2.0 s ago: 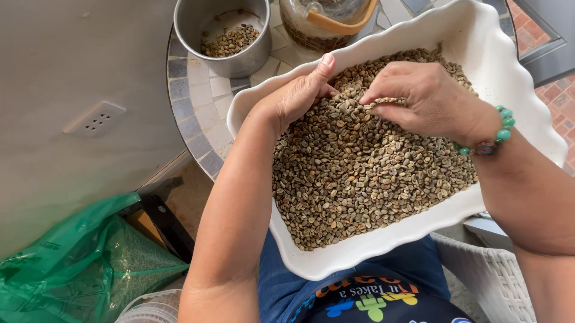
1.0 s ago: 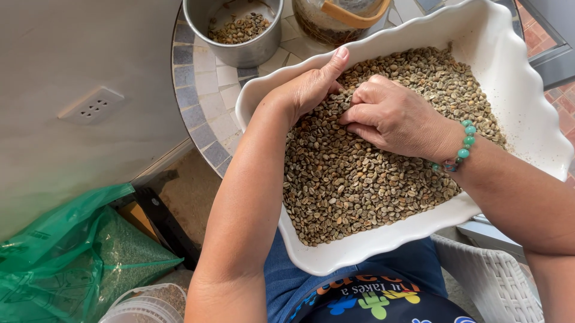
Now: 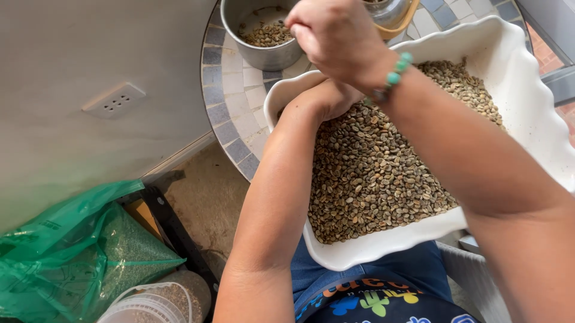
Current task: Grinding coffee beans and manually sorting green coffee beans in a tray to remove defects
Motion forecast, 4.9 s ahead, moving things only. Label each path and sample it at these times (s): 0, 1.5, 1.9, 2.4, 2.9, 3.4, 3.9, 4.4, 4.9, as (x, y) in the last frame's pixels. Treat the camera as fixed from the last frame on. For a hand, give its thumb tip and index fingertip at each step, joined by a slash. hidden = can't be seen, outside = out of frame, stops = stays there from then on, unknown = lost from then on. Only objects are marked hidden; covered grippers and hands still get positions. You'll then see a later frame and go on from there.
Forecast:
left hand: (362, 82)/(346, 72) (378, 58)/(371, 93) (383, 52)/(370, 65) (386, 54)/(375, 67) (388, 52)/(372, 68) (389, 58)/(372, 86) (380, 100)/(363, 110) (376, 105)/(365, 111) (379, 91)/(372, 104)
right hand: (294, 25)/(290, 30) (418, 138)/(399, 110) (438, 100)/(423, 93) (431, 109)/(408, 87) (464, 86)/(448, 75) (434, 93)/(422, 90) (474, 74)/(457, 68) (438, 98)/(425, 79) (441, 109)/(424, 92)

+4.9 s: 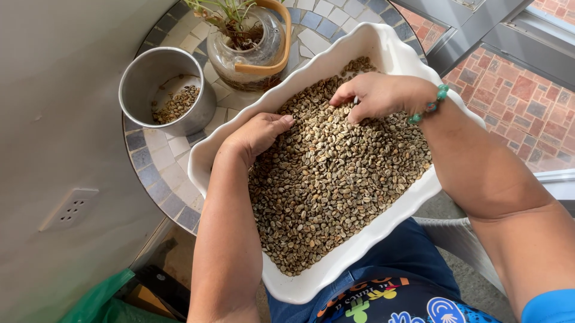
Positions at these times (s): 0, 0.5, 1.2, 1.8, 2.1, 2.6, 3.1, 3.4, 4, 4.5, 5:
defective green coffee bean: hidden hidden hidden hidden hidden hidden (311, 147) (313, 141) (310, 133) (196, 98) hidden
left hand: (293, 115)/(297, 126) (295, 94)/(298, 122) (281, 99)/(288, 125) (284, 96)/(290, 123) (285, 96)/(290, 126) (285, 97)/(290, 127) (286, 96)/(291, 126) (285, 96)/(291, 127) (279, 95)/(292, 118) (288, 113)/(288, 111) (288, 94)/(291, 119)
right hand: (348, 114)/(331, 103) (332, 133)/(309, 131) (369, 123)/(357, 108) (343, 125)/(329, 116) (320, 134)/(311, 137) (312, 140)/(305, 140) (310, 148)/(309, 144) (308, 138)/(311, 144) (306, 130)/(315, 128) (201, 106)/(195, 97) (340, 145)/(336, 150)

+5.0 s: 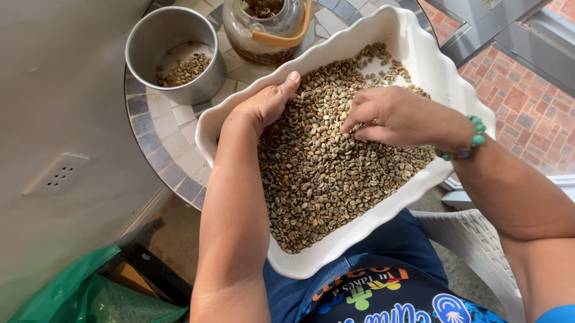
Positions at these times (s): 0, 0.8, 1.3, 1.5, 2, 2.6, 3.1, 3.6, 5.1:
defective green coffee bean: hidden hidden hidden hidden hidden hidden hidden (328, 119) (302, 94)
left hand: (300, 73)/(298, 101) (300, 74)/(298, 100) (299, 74)/(296, 98) (300, 74)/(297, 100) (301, 74)/(299, 100) (293, 71)/(293, 86) (294, 71)/(294, 84) (295, 72)/(291, 107) (298, 73)/(300, 88)
right hand: (350, 129)/(345, 133) (353, 116)/(345, 115) (349, 114)/(349, 123) (350, 104)/(353, 117) (345, 102)/(353, 112) (337, 139)/(333, 135) (352, 109)/(349, 96) (335, 114)/(330, 119) (303, 93)/(307, 92)

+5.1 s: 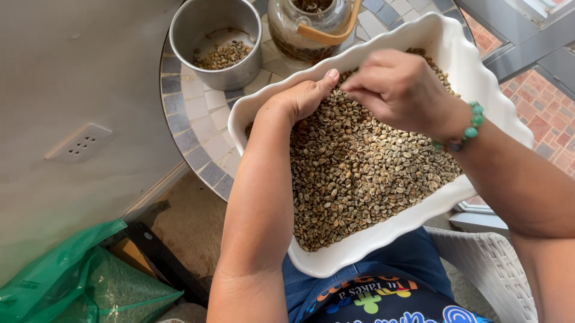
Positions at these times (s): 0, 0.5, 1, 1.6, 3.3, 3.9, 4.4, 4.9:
defective green coffee bean: (343, 91) (251, 52) hidden hidden hidden hidden hidden hidden
left hand: (338, 70)/(332, 87) (339, 81)/(341, 80) (345, 86)/(331, 102) (318, 112)/(341, 111) unknown
right hand: (345, 90)/(348, 89) (254, 55)/(262, 60) (458, 99)/(455, 94) (478, 137)/(484, 123) (471, 261)/(466, 240) (468, 251)/(471, 235) (474, 236)/(485, 218) (432, 205)/(436, 155)

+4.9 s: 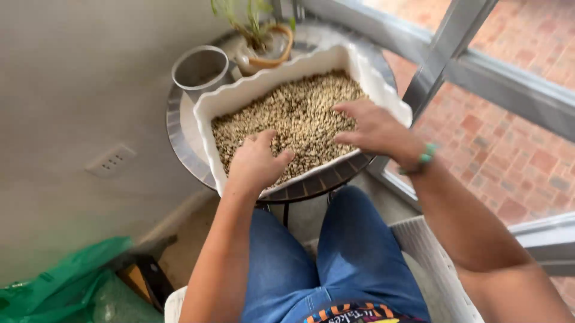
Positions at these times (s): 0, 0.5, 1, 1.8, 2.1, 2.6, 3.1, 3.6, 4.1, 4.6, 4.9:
left hand: (292, 153)/(274, 134) (304, 166)/(279, 126) (296, 146)/(281, 117) (287, 140)/(285, 130) (283, 131)/(286, 118) (247, 74)/(262, 108) (243, 69)/(276, 99) (241, 69)/(276, 100) (240, 65)/(286, 98) (242, 62)/(268, 87) (244, 62)/(272, 86)
right hand: (330, 139)/(332, 108) (312, 159)/(309, 132) (308, 132)/(308, 127) (307, 135)/(310, 131) (304, 125)/(298, 117) (291, 110)/(284, 98) (295, 113)/(288, 103) (300, 84)/(296, 83) (303, 86)/(298, 83) (320, 92)/(321, 82) (312, 98)/(315, 94)

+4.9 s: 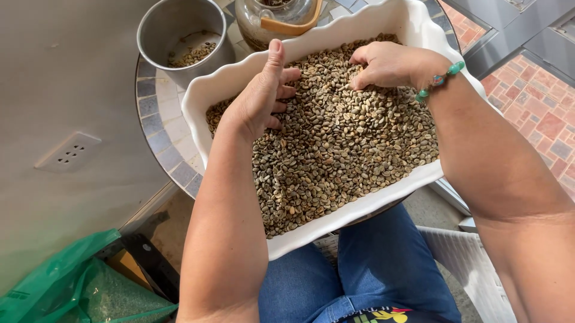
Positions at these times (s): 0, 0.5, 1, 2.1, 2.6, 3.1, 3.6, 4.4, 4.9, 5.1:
defective green coffee bean: hidden hidden hidden hidden hidden hidden (286, 104) (310, 86) (277, 51) (192, 38)
left hand: (273, 43)/(300, 70) (274, 40)/(311, 72) (271, 46)/(307, 72) (256, 41)/(307, 73) (249, 41)/(307, 76) (252, 41)/(314, 74) (255, 42)/(321, 80) (252, 43)/(308, 72) (253, 40)/(302, 68) (289, 83)/(289, 83)
right hand: (354, 87)/(353, 75) (323, 99)/(306, 82) (355, 73)/(344, 50) (312, 98)/(309, 86) (319, 83)/(314, 81) (309, 90)/(300, 89) (298, 107)/(293, 105) (308, 82)/(318, 81) (276, 49)/(287, 54) (198, 34)/(201, 38)

